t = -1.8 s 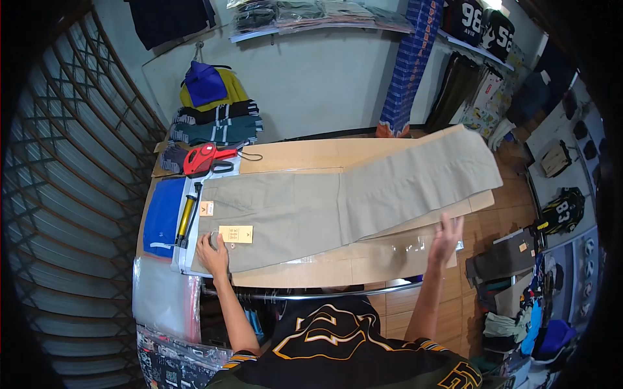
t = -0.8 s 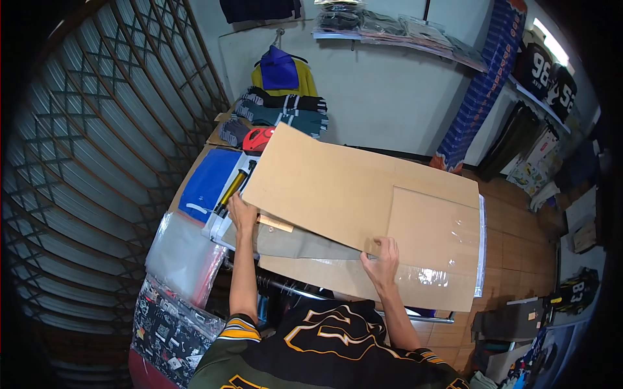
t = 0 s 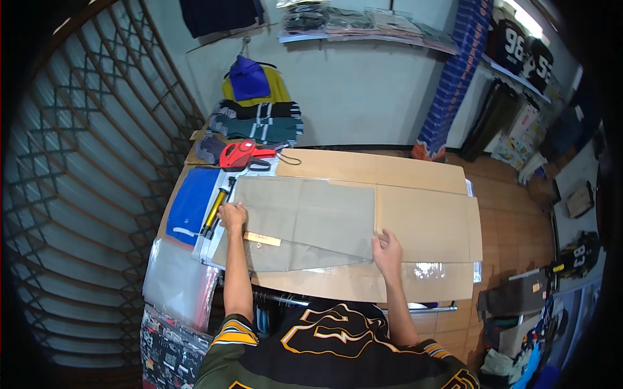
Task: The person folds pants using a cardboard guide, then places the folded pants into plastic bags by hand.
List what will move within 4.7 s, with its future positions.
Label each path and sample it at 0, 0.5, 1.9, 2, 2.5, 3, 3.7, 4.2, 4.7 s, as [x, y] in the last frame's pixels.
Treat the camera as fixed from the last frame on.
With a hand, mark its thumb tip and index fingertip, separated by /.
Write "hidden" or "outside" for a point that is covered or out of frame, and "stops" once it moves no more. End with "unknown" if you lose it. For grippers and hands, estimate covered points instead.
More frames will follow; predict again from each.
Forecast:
khaki pants: [306, 223] [314, 224] [371, 236] [371, 236] [372, 236] [371, 236] [362, 234] [316, 268] [330, 234]
cardboard folding board: [370, 226] [370, 226] [370, 226] [370, 226] [370, 226] [371, 226] [390, 222] [356, 216] [380, 219]
left hand: [241, 206]/[232, 206] [242, 203]/[234, 204] [302, 218]/[293, 220] [302, 219]/[292, 220] [304, 219]/[293, 220] [301, 218]/[294, 222] [293, 221]/[294, 221] [284, 222]/[284, 219] [295, 225]/[292, 230]
right hand: [377, 235]/[383, 232] [380, 222]/[385, 224] [437, 225]/[441, 229] [437, 225]/[441, 229] [439, 226]/[443, 229] [474, 251]/[486, 252] [446, 246]/[428, 229] [345, 257]/[362, 237] [374, 255]/[374, 266]

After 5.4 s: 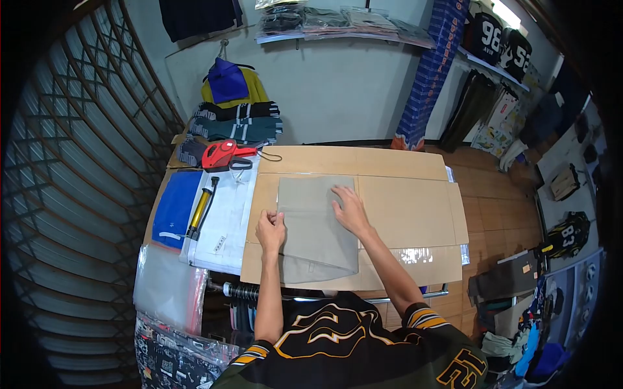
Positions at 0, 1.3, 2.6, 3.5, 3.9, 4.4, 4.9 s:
khaki pants: [317, 229] [318, 205] stops
clear plastic bag: hidden hidden hidden [165, 289] [157, 288] [272, 244] [389, 231]
left hand: [280, 213]/[275, 216] [352, 207]/[333, 178] [266, 244]/[259, 240] [187, 299]/[185, 300] [188, 282]/[183, 282] [307, 238]/[302, 230] [426, 244]/[428, 234]
right hand: [336, 201]/[335, 188] [417, 240]/[424, 229] [411, 225]/[420, 212] [334, 223]/[339, 202] [334, 222]/[341, 202] [360, 232]/[367, 209] [432, 213]/[436, 194]

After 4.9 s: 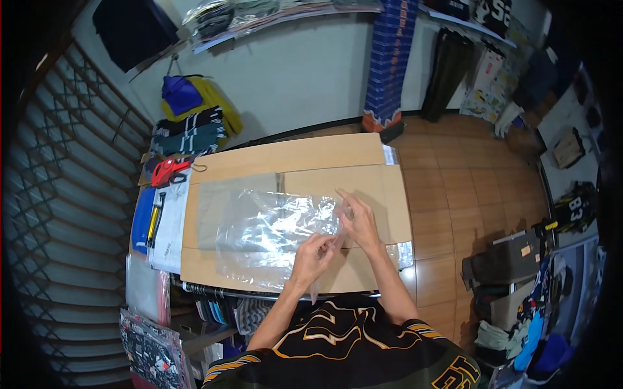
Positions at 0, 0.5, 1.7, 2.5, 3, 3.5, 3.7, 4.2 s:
clear plastic bag: [276, 236] [374, 191] [416, 201] [392, 206] [372, 209] [357, 207] stops
left hand: [331, 249]/[334, 237] [370, 251]/[377, 234] [398, 159]/[393, 155] [361, 164]/[360, 162] [310, 170]/[311, 167] [273, 184]/[277, 168] [260, 194]/[260, 175] [274, 203]/[278, 184]
right hand: [339, 212]/[343, 189] [434, 217]/[434, 207] [423, 234]/[430, 231] [376, 250]/[382, 250] [312, 253]/[318, 254] [307, 248]/[313, 251] [310, 236]/[316, 235] [308, 209]/[314, 214]

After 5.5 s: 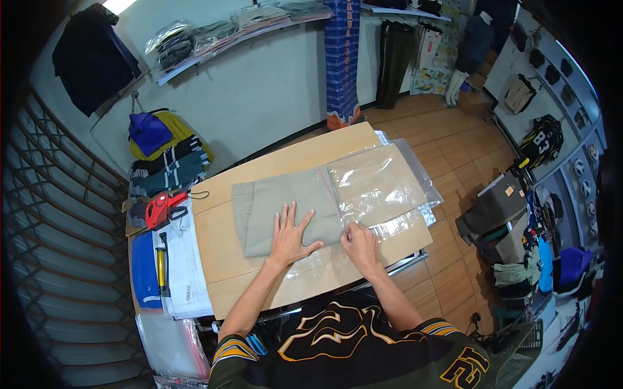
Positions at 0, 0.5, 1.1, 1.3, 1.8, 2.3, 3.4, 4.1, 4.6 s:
khaki pants: [286, 211] [292, 209] [301, 210] [317, 205] [338, 200] [350, 196] [385, 183] [417, 167] [484, 130]
clear plastic bag: [380, 187] [379, 186] [378, 186] [378, 186] [379, 187] [377, 188] [376, 186] [407, 170] [472, 134]
left hand: [322, 245]/[313, 211] [325, 239]/[315, 209] [288, 233]/[264, 217] [306, 230]/[282, 213] [310, 246]/[290, 213] [324, 247]/[307, 210] [334, 214]/[322, 202] [335, 212]/[325, 203] [338, 212]/[328, 202]
right hand: [346, 233]/[349, 232] [343, 232]/[347, 232] [342, 231]/[346, 233] [342, 229]/[346, 231] [349, 232]/[354, 234] [363, 224]/[367, 227] [425, 177]/[428, 174] [442, 157]/[440, 154] [505, 129]/[503, 123]

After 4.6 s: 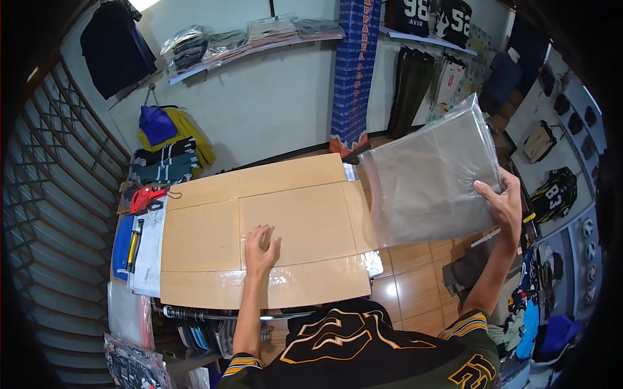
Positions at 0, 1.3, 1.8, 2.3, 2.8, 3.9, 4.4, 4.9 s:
khaki pants: [434, 183] [314, 226] [313, 211] [307, 212] [306, 215] [303, 218] stops
clear plastic bag: [428, 185] [313, 236] [313, 221] [306, 220] [307, 225] [304, 227] stops
left hand: [276, 240]/[269, 228] [277, 278]/[272, 271] [275, 264]/[271, 258] [265, 266]/[266, 262] [259, 268]/[258, 262] [258, 268]/[254, 261] [259, 268]/[253, 261] [263, 270]/[258, 262]
right hand: [477, 182]/[478, 174] [342, 263]/[349, 236] [351, 254]/[352, 241] [348, 257]/[353, 244] [350, 269]/[358, 261] [346, 272]/[354, 264] [342, 273]/[354, 262] [337, 274]/[349, 263]

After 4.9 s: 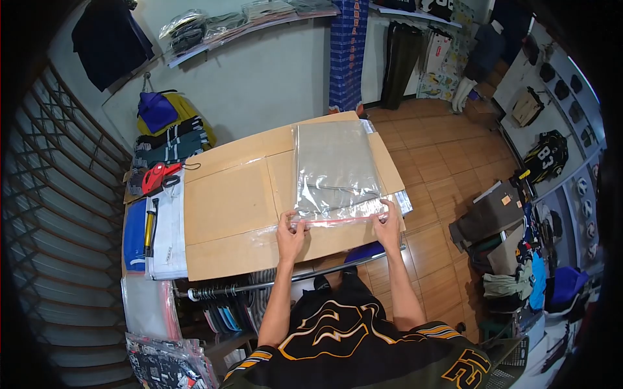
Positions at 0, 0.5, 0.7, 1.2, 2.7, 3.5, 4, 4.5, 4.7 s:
left hand: [302, 220]/[296, 213] [306, 221]/[302, 214] [307, 222]/[304, 215] [307, 222]/[303, 215] [320, 221]/[313, 214] [326, 220]/[319, 213] [328, 221]/[321, 215] [300, 222]/[287, 218] [296, 223]/[287, 220]
right hand: [374, 214]/[383, 201] [368, 215]/[375, 205] [369, 215]/[376, 206] [366, 216]/[374, 209] [358, 217]/[366, 211] [353, 217]/[364, 211] [353, 217]/[365, 212] [380, 214]/[397, 207] [386, 212]/[395, 207]

